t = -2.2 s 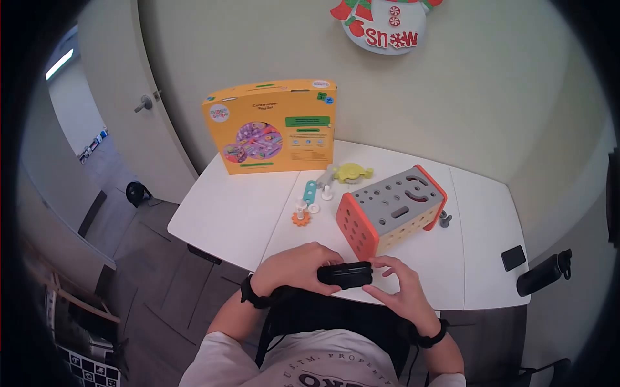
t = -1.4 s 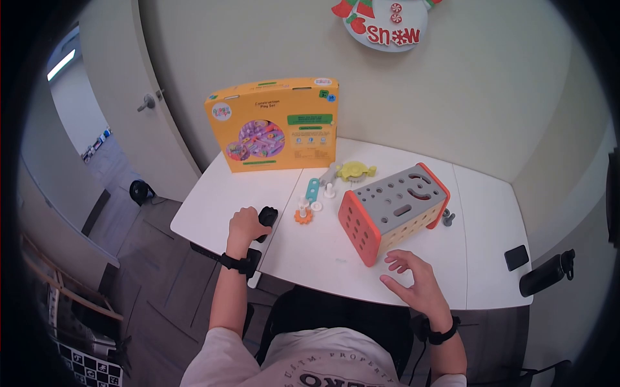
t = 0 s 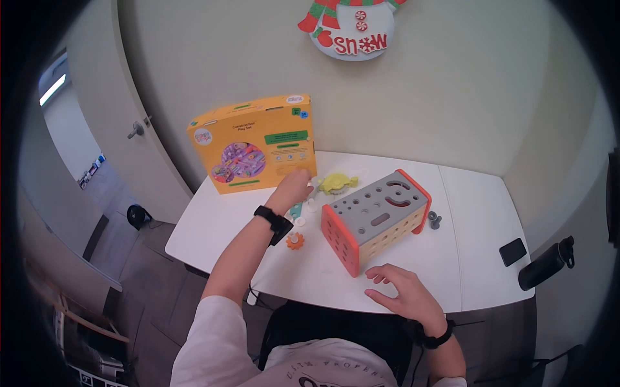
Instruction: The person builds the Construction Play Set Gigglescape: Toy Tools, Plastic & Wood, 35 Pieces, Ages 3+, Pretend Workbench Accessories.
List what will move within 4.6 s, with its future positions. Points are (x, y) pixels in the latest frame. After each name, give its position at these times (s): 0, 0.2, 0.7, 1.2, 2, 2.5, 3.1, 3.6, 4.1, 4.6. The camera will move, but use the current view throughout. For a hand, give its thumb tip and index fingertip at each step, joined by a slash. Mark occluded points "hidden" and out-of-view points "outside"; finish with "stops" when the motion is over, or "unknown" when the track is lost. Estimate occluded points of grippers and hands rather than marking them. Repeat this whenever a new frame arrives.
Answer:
yellow and gray toy circular saw: (334, 183) (334, 183) (336, 164) (346, 189) (361, 196) (360, 199) (340, 205) stops
white toy bolt: hidden hidden hidden hidden hidden hidden (286, 207) (356, 277) (410, 235) (417, 210)
left hand: (311, 192)/(307, 184) (315, 192)/(308, 184) (317, 178)/(309, 173) (340, 200)/(339, 168) (343, 205)/(347, 174) (340, 210)/(339, 174) (287, 212)/(286, 205) (349, 282)/(354, 269) (357, 261)/(321, 200) (337, 265)/(318, 200)
right hand: (368, 294)/(368, 275) (373, 295)/(373, 275) (378, 296)/(379, 278) (376, 300)/(376, 281) (378, 297)/(378, 279) (377, 300)/(379, 281) (381, 296)/(384, 277) (371, 290)/(369, 271) (418, 242)/(419, 231) (420, 207)/(417, 200)

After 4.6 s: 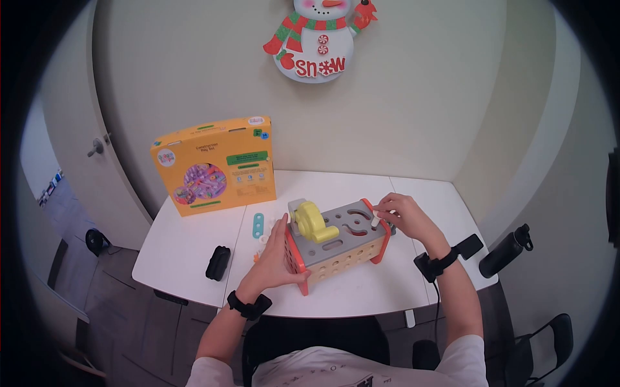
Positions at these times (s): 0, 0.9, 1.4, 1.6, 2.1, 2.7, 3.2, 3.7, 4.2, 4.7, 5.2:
right hand: (379, 215)/(375, 209) (366, 204)/(381, 209) (376, 216)/(376, 214) (370, 209)/(379, 217) (379, 213)/(368, 203) (374, 220)/(381, 219) (370, 218)/(382, 220) (372, 223)/(388, 217) (370, 218)/(381, 218) (372, 225)/(387, 220) (372, 224)/(382, 216)

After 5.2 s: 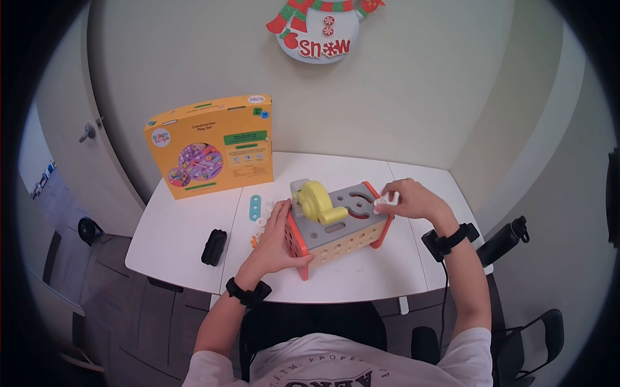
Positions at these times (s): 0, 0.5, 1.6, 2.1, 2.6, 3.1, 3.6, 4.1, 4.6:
left hand: (311, 260)/(286, 202) (311, 260)/(286, 202) (312, 260)/(287, 202) (312, 260)/(287, 202) (312, 260)/(287, 202) (312, 260)/(287, 202) (313, 260)/(287, 202) (322, 258)/(287, 202) (258, 241)/(258, 225)
right hand: (377, 207)/(386, 201) (373, 208)/(382, 202) (374, 208)/(392, 208) (371, 200)/(389, 207) (370, 208)/(390, 212) (373, 204)/(391, 210) (378, 206)/(389, 202) (340, 268)/(341, 253) (330, 290)/(327, 273)

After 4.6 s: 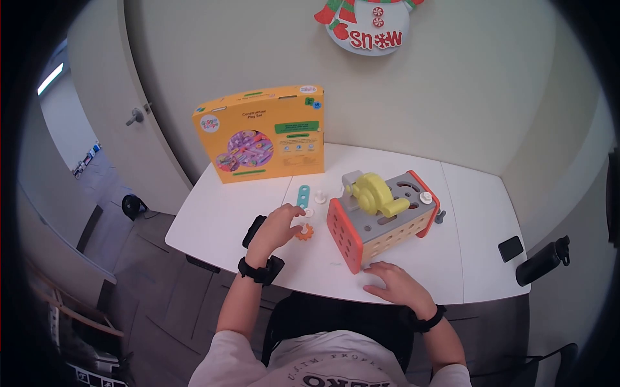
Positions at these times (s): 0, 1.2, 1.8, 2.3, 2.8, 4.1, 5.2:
orange toy gear: (304, 232) (354, 274) (358, 272) (359, 271) (364, 272) (360, 269) (389, 258)
white toy bolt: (304, 227) (346, 267) (353, 271) (358, 270) (356, 270) (350, 263) (381, 253)
left hand: (301, 231)/(303, 215) (342, 273)/(349, 264) (346, 276)/(347, 269) (348, 276)/(354, 266) (352, 277)/(359, 266) (349, 270)/(356, 261) (339, 241)/(338, 229)
right hand: (366, 289)/(366, 272) (357, 286)/(357, 278) (359, 283)/(364, 271) (363, 283)/(367, 270) (363, 283)/(368, 273) (365, 281)/(370, 266) (390, 266)/(396, 258)

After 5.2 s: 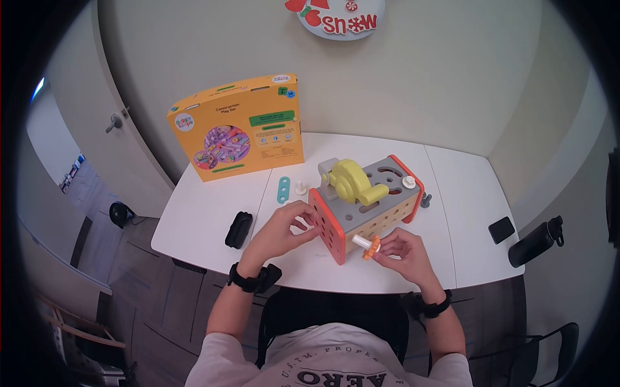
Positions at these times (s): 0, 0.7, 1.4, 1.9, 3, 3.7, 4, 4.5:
orange toy gear: (372, 248) (387, 236) (373, 229) (374, 228) (375, 228) (374, 228) (373, 228) (378, 240)
white toy bolt: (364, 243) (381, 232) (380, 234) (380, 233) (380, 233) (381, 235) (381, 237) (377, 234)
left hand: (319, 232)/(317, 220) (345, 249)/(311, 186) stops
right hand: (375, 256)/(381, 247) (386, 244)/(396, 240) (383, 240)/(385, 233) (383, 239)/(384, 231) (370, 234)/(385, 227) (372, 237)/(385, 236) (375, 238)/(387, 237) (379, 242)/(381, 229)

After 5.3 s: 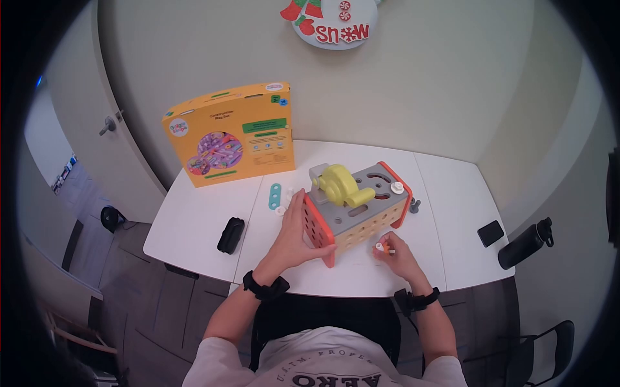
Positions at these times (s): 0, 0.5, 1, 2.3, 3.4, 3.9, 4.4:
white toy bolt: (291, 193) hidden hidden (344, 263) (291, 219) (296, 215) (304, 212)
right hand: (374, 250)/(381, 246) (376, 249)/(382, 240) (386, 241)/(394, 227) (346, 273)/(341, 257) (345, 277)/(342, 255) (351, 269)/(347, 252) (346, 270)/(343, 249)

